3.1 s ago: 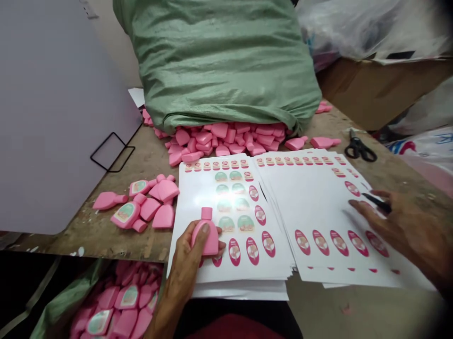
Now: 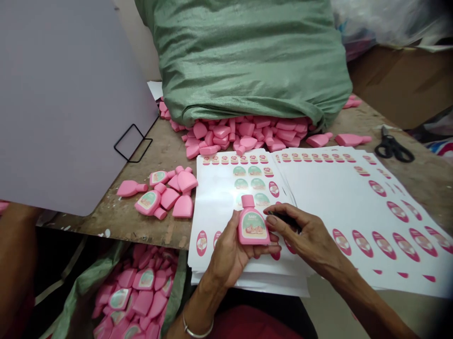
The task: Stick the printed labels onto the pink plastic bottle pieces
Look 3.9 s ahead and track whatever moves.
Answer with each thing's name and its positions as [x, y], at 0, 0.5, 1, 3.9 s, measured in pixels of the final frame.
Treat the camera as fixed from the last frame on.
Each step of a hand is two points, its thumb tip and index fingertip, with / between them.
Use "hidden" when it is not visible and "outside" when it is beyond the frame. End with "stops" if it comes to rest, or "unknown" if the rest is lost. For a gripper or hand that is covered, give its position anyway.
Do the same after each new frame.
black label-peeling tool: [285, 219] [280, 210] [264, 147] [259, 218]
pink plastic bottle piece: [253, 224] [258, 228] [188, 217] [163, 185]
green printed label: [254, 226] [260, 229] [193, 218] [162, 183]
green printed label: [247, 218] [247, 218] [247, 218] [234, 221]
left hand: [236, 210]/[266, 219] [240, 212]/[266, 216] [197, 211]/[194, 206] unknown
right hand: [266, 218]/[265, 215] [257, 230]/[267, 196] [256, 155]/[254, 147] [247, 217]/[247, 209]

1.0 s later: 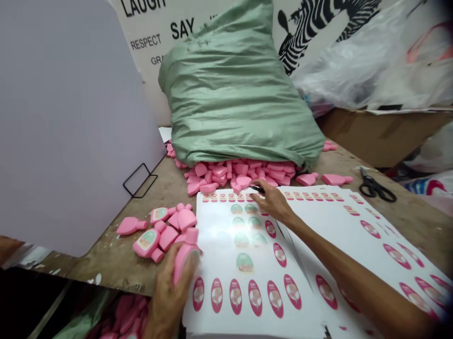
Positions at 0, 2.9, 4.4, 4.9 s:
black label-peeling tool: [257, 189] [255, 263] [276, 234] [274, 237]
pink plastic bottle piece: [186, 260] [165, 222] stops
green printed label: [191, 262] [164, 221] stops
green printed label: [245, 263] [232, 266] hidden hidden
right hand: [251, 197]/[248, 188] [244, 262]/[244, 252] [272, 232]/[273, 233] [267, 238]/[272, 239]

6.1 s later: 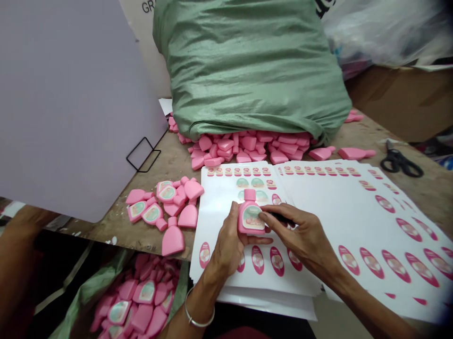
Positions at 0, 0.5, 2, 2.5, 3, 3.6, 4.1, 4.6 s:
black label-peeling tool: [281, 218] [266, 211] [262, 204] [260, 208] [260, 208] [265, 216] [260, 219] [257, 216]
pink plastic bottle piece: [251, 216] [253, 226] [158, 220] stops
green printed label: [253, 218] [256, 229] hidden hidden hidden hidden hidden hidden
green printed label: [246, 211] [246, 211] [246, 211] [246, 211] [247, 211] [238, 218] [234, 220] [234, 218]
left hand: [237, 203]/[259, 205] [265, 232]/[266, 221] [238, 208]/[238, 210] [242, 208]/[240, 207] [240, 207]/[240, 205] [216, 203]/[235, 205] [214, 206]/[234, 205] [233, 212]/[235, 205]
right hand: [262, 215]/[259, 212] [249, 220]/[249, 201] [259, 203]/[259, 205] [256, 206]/[258, 209] [254, 208]/[259, 210] [246, 213]/[244, 211] [241, 216]/[240, 214] [240, 216]/[239, 212]

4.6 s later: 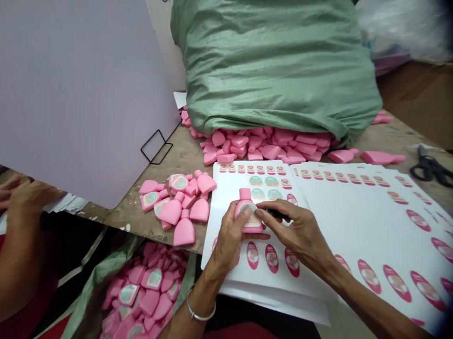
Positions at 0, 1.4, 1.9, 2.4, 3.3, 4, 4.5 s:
black label-peeling tool: [276, 215] hidden hidden [286, 210] [291, 194] [266, 196] [280, 193]
pink plastic bottle piece: [180, 184] [165, 209] hidden hidden hidden hidden hidden
pink plastic bottle piece: [184, 231] [157, 270] hidden hidden hidden hidden hidden
pink plastic bottle piece: [171, 211] [136, 248] hidden hidden hidden hidden hidden
pink plastic bottle piece: hidden hidden hidden hidden [229, 194] [239, 198] [235, 200]
labelled pink bottle piece: [176, 178] [151, 201] hidden hidden hidden hidden hidden
labelled pink bottle piece: [149, 200] [126, 228] hidden hidden hidden hidden hidden
labelled pink bottle piece: [161, 207] [141, 234] hidden hidden hidden hidden hidden
pink plastic bottle piece: [200, 210] [169, 244] hidden hidden hidden hidden hidden
pink plastic bottle piece: [206, 183] [178, 217] hidden hidden hidden hidden hidden
green printed label: [180, 183] [162, 210] hidden hidden hidden hidden hidden
left hand: [252, 209]/[251, 202] [147, 199]/[149, 197] [94, 288]/[101, 271] [220, 174]/[219, 167] [235, 198]/[233, 195] [247, 194]/[245, 194] [225, 187]/[241, 193]

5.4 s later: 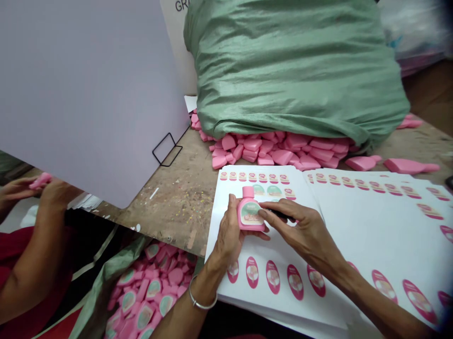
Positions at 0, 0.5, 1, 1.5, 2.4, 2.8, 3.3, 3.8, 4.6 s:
black label-peeling tool: [278, 215] [280, 214] [273, 203] [284, 198] [299, 190] [295, 202] [291, 200] [296, 203] [306, 210]
pink plastic bottle piece: [250, 212] [252, 211] [259, 219] [199, 198] [191, 198] stops
pink plastic bottle piece: hidden hidden hidden hidden [262, 204] [271, 211] [270, 210] [266, 209] [272, 210]
green printed label: [252, 213] [254, 213] [260, 221] [203, 200] [190, 197] stops
green printed label: [279, 206] [279, 206] [279, 206] [279, 206] [279, 206] [279, 206] [279, 206] [287, 198] [272, 212]
left hand: [233, 195]/[261, 202] [238, 196]/[262, 201] [277, 231]/[273, 215] [204, 189]/[203, 199] [264, 191]/[264, 196] [273, 197]/[273, 203] [271, 197]/[272, 204] [258, 194]/[266, 199] [256, 189]/[276, 195]
right hand: [263, 211]/[257, 207] [263, 212]/[259, 207] [255, 215]/[257, 187] [284, 147]/[293, 156] [302, 189]/[298, 192] [292, 199]/[292, 202] [285, 201]/[291, 202] [297, 194]/[299, 201] [281, 205]/[277, 208]

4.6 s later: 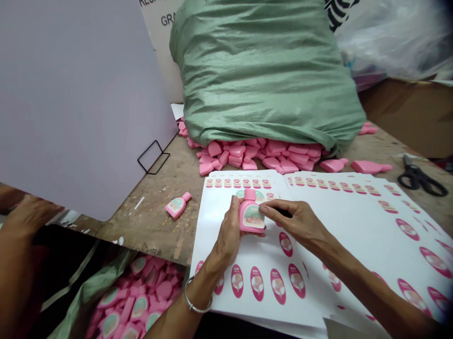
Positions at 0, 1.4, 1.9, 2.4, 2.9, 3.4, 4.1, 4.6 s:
black label-peeling tool: [282, 212] hidden [307, 187] [275, 189] [274, 191] [272, 190] [282, 197] [281, 197]
pink plastic bottle piece: [251, 214] [170, 205] [190, 187] stops
pink plastic bottle piece: hidden hidden [287, 169] [241, 203] [249, 198] [248, 197] [252, 200] [252, 200]
green printed label: [253, 216] [174, 206] hidden hidden hidden hidden hidden hidden
left hand: [237, 195]/[257, 199] [179, 201]/[174, 195] [241, 191]/[240, 187] [248, 189]/[242, 191] [258, 189]/[253, 190] [255, 188]/[251, 188] [240, 181]/[261, 187] [240, 180]/[261, 187]
right hand: [260, 208]/[258, 212] [289, 164]/[297, 168] [284, 173]/[289, 182] [274, 186]/[275, 188] [269, 190]/[269, 192] [263, 189]/[270, 189] [263, 194]/[258, 193] [263, 192]/[258, 194]

